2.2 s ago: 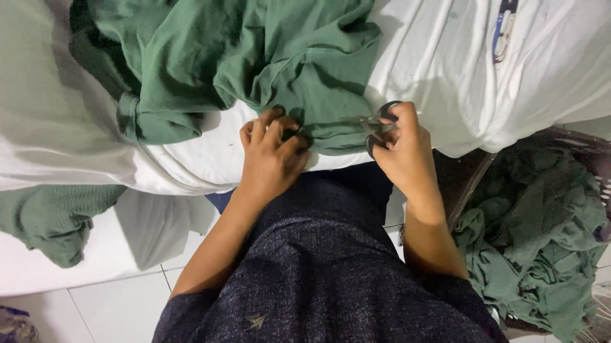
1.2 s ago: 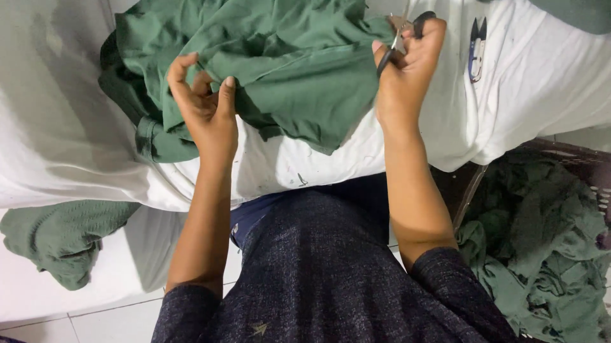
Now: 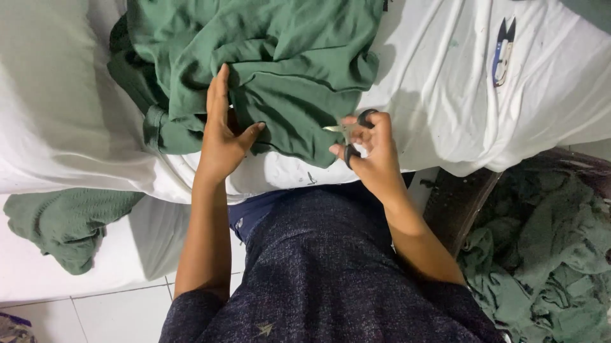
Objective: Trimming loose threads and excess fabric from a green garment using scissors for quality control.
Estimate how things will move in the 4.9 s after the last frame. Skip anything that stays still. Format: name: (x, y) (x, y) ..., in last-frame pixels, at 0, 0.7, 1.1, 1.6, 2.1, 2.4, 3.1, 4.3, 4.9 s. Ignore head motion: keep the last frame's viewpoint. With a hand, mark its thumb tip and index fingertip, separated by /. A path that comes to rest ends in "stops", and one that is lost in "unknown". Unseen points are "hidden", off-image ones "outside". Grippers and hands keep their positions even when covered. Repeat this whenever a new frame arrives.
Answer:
green garment with tag: (253, 71) (254, 66) (242, 53) (284, 5) (270, 61) (280, 62) (281, 59) (287, 83) (289, 83)
black-handled scissors: (349, 131) (370, 101) outside outside (430, 31) (410, 87) (353, 107) (336, 117) (326, 117)
left hand: (262, 122)/(226, 65) (312, 171)/(286, 131) (244, 118)/(241, 106) (151, 8)/(157, 1) (161, 80)/(164, 77) (267, 87)/(259, 50) (265, 129)/(274, 125) (225, 153)/(236, 143) (217, 143)/(193, 133)
right hand: (330, 147)/(359, 122) (345, 104)/(371, 97) outside outside (400, 51)/(442, 26) (393, 96)/(414, 69) (340, 111)/(360, 89) (313, 126)/(333, 109) (311, 127)/(330, 111)

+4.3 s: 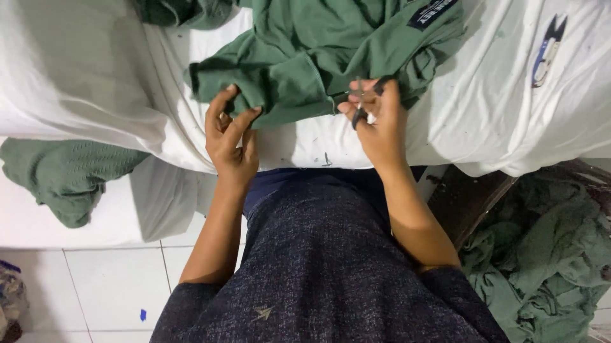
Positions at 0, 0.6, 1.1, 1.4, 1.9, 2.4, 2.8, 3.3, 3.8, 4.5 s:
green garment with tag: (320, 52) (319, 54) (322, 60) (324, 60) (326, 64) (327, 63) (330, 64) (322, 57) (311, 21) (292, 13)
black-handled scissors: (365, 97) (354, 96) (319, 111) (345, 97) (320, 122) (318, 125) (274, 139) (320, 160) (351, 126) (426, 10)
left hand: (242, 121)/(257, 111) (233, 110)/(209, 95) (217, 108)/(216, 103) (200, 110)/(185, 85) (229, 115)/(198, 79) (221, 113)/(208, 89) (223, 113)/(209, 90) (210, 117)/(196, 86) (273, 121)/(269, 96) (248, 113)/(242, 80)
right hand: (338, 104)/(363, 88) (335, 105)/(359, 90) (312, 124)/(323, 98) (327, 109)/(342, 90) (315, 126)/(320, 110) (310, 136)/(314, 121) (282, 128)/(282, 128) (304, 171)/(318, 154) (341, 122)/(359, 109) (403, 23)/(428, 25)

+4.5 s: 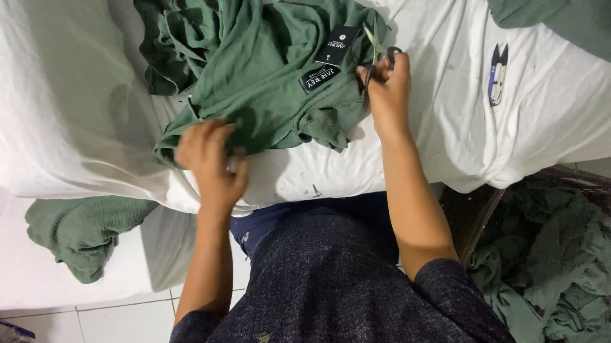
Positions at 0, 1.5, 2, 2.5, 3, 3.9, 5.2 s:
green garment with tag: (267, 71) (313, 24) (296, 66) (300, 52) (303, 37) (297, 63) (299, 75)
black-handled scissors: (379, 55) (564, 8) (477, 50) (306, 81) (316, 128) (385, 112) (302, 127)
left hand: (239, 154)/(230, 128) outside (193, 60)/(177, 30) (223, 65)/(194, 38) (228, 65)/(204, 36) (196, 109)/(197, 93) (280, 143)/(285, 135)
right hand: (363, 67)/(384, 67) outside (432, 43)/(462, 45) (307, 96)/(311, 75) (311, 148)/(311, 134) (375, 120)/(391, 104) (307, 126)/(312, 118)

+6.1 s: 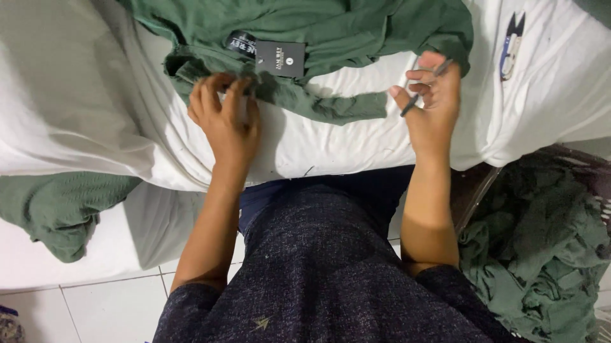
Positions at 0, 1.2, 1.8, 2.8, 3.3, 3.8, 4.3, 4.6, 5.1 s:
black-handled scissors: (425, 88) (390, 153) (363, 116) (341, 118) (330, 123) (332, 119) (347, 101) (342, 130) (320, 140)
left hand: (250, 101)/(247, 81) (284, 115)/(295, 107) (289, 125)/(272, 90) (295, 132)/(278, 95) (297, 131)/(280, 96) (290, 119)/(281, 102) (296, 129)/(287, 109) (293, 121)/(283, 103) (294, 119)/(284, 104)
right hand: (392, 88)/(424, 59) (367, 168)/(373, 145) (334, 124)/(356, 116) (317, 113)/(335, 115) (301, 123)/(321, 122) (312, 130)/(338, 111) (323, 108)/(348, 99) (323, 142)/(345, 130) (311, 159)/(332, 154)

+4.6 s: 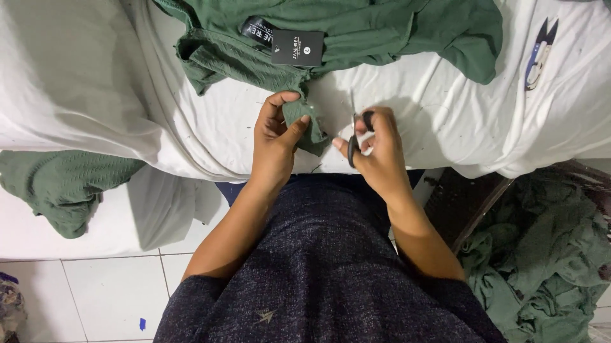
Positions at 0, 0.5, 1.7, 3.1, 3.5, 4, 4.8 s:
green garment with tag: (323, 38) (321, 36) (323, 34) (317, 18) (306, 14) (294, 38) (290, 47)
black-handled scissors: (356, 129) (331, 137) (338, 142) (403, 88) (408, 32) (395, 100) (368, 107)
left hand: (306, 116)/(297, 96) (307, 114)/(298, 97) (300, 111)/(292, 96) (284, 122)/(280, 108) (295, 93)/(292, 71) (214, 87)/(210, 55) (308, 113)/(304, 98)
right hand: (335, 139)/(359, 128) (321, 156)/(342, 152) (325, 158)/(340, 162) (379, 89)/(400, 84) (401, 45)/(424, 33) (365, 114)/(398, 84) (357, 106)/(377, 93)

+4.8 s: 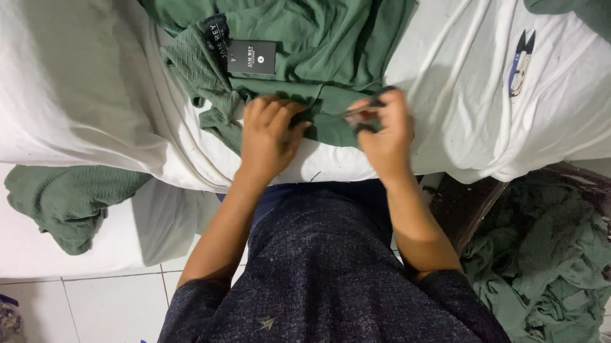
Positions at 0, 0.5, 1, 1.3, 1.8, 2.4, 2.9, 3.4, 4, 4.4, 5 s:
green garment with tag: (286, 62) (285, 64) (283, 56) (280, 61) (282, 50) (273, 44) (270, 53) (260, 49) (300, 49) (306, 56) (282, 56)
black-handled scissors: (361, 114) (355, 106) (353, 108) (379, 108) (414, 40) (413, 64) (324, 191) (368, 35) (469, 90) (408, 85) (376, 116)
left hand: (305, 122)/(301, 108) (312, 125)/(300, 121) (313, 124)/(304, 126) (250, 125)/(248, 126) (220, 123)/(220, 125) (206, 72)/(202, 67) (239, 67)/(220, 41) (234, 100)/(200, 63) (184, 100)/(166, 78) (227, 91)/(221, 75) (294, 115)/(290, 104)
right hand: (351, 114)/(368, 100) (334, 104)/(353, 91) (356, 113)/(373, 99) (357, 113)/(376, 102) (393, 46)/(417, 40) (395, 66)/(419, 65) (310, 202)/(304, 191) (340, 44)/(380, 13) (441, 68)/(474, 80) (390, 93)/(417, 84) (363, 113)/(379, 100)

